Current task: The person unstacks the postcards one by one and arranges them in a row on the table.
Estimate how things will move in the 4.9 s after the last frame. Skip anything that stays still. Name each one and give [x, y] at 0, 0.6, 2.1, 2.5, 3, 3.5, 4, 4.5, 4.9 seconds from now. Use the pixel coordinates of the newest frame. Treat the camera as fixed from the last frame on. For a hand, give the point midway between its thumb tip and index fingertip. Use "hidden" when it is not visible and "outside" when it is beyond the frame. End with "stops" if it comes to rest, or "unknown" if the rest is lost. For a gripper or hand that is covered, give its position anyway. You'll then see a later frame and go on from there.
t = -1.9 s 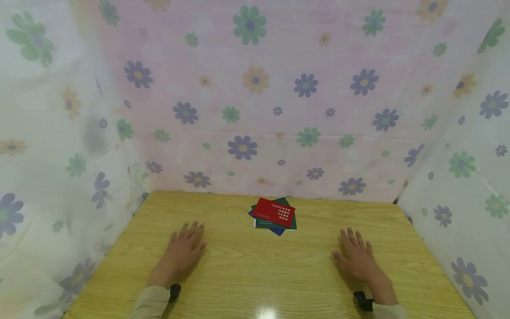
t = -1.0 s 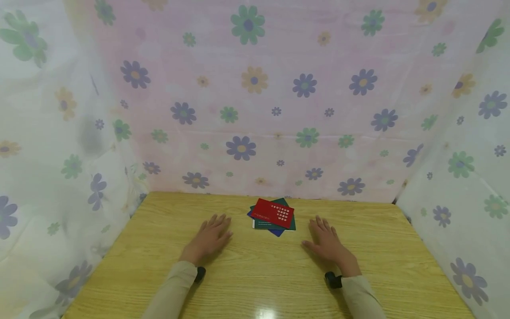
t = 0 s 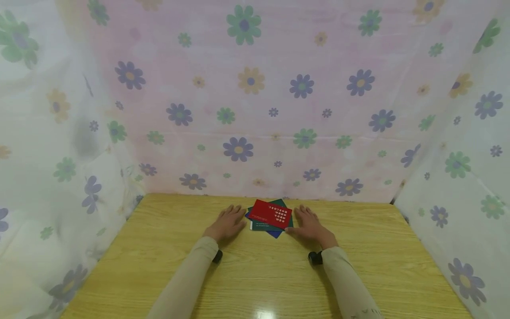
red postcard: [272, 214] [271, 213] [269, 218] [269, 219] [269, 219] [269, 219] [269, 221] [269, 224] [270, 229]
left hand: [240, 216] [245, 215] [247, 215] [247, 216] [247, 216] [246, 215] [246, 218] [246, 221] [245, 226]

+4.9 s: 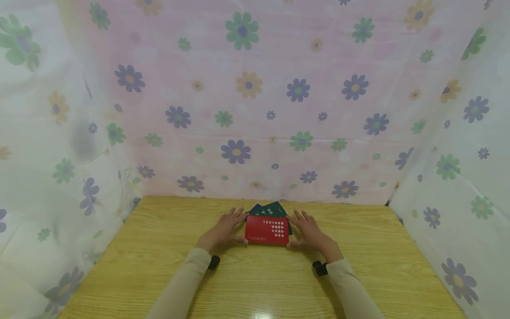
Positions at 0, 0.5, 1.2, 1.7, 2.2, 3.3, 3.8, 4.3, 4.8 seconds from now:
red postcard: [267, 230] [268, 237] [269, 248] [269, 254] [269, 259] stops
left hand: [243, 227] [243, 236] [244, 245] [244, 251] [244, 256] [243, 260] unknown
right hand: [282, 230] [283, 238] [285, 248] [285, 254] [285, 259] stops

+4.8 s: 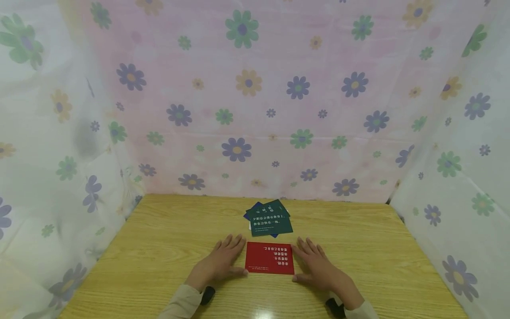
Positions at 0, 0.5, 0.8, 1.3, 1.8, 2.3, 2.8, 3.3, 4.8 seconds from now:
left hand: [242, 256] [243, 248] [243, 244] [244, 235] [245, 229] [246, 226] stops
right hand: [287, 260] [287, 255] [287, 251] [287, 238] [286, 230] [286, 227] unknown

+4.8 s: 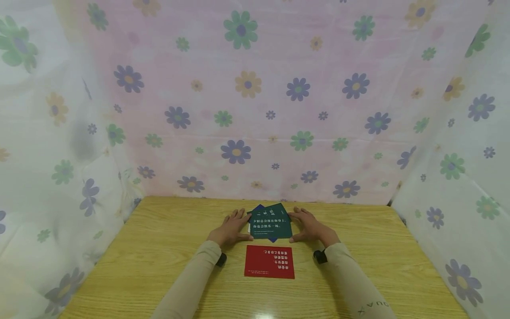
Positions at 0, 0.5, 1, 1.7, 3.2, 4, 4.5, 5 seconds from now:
green postcard with two lines of text: hidden [271, 226] [270, 227] [270, 227] [272, 228] [280, 237] [288, 245] [296, 252]

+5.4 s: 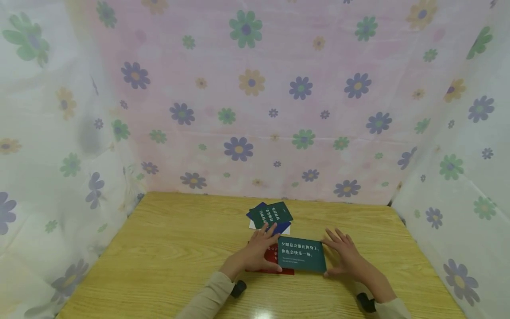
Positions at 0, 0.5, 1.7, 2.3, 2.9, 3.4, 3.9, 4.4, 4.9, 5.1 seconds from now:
green postcard with two lines of text: [301, 254] [309, 260] [317, 259] stops
left hand: [276, 250] [283, 258] [292, 258] [291, 258] [291, 259] [281, 252] [268, 246] [259, 240] [252, 229] [250, 226]
right hand: [317, 257] [324, 262] [331, 260] [332, 261] [330, 260] [316, 253] [305, 246] unknown

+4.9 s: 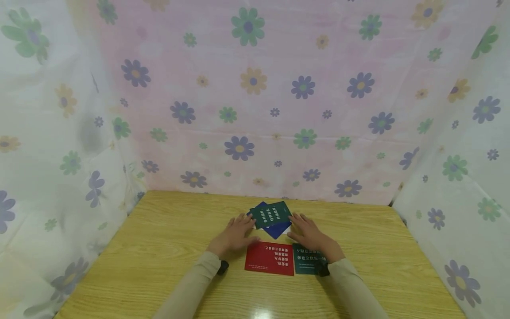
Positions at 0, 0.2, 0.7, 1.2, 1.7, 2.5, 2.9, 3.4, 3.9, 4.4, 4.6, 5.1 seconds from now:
left hand: [253, 229] [250, 225] [248, 219] stops

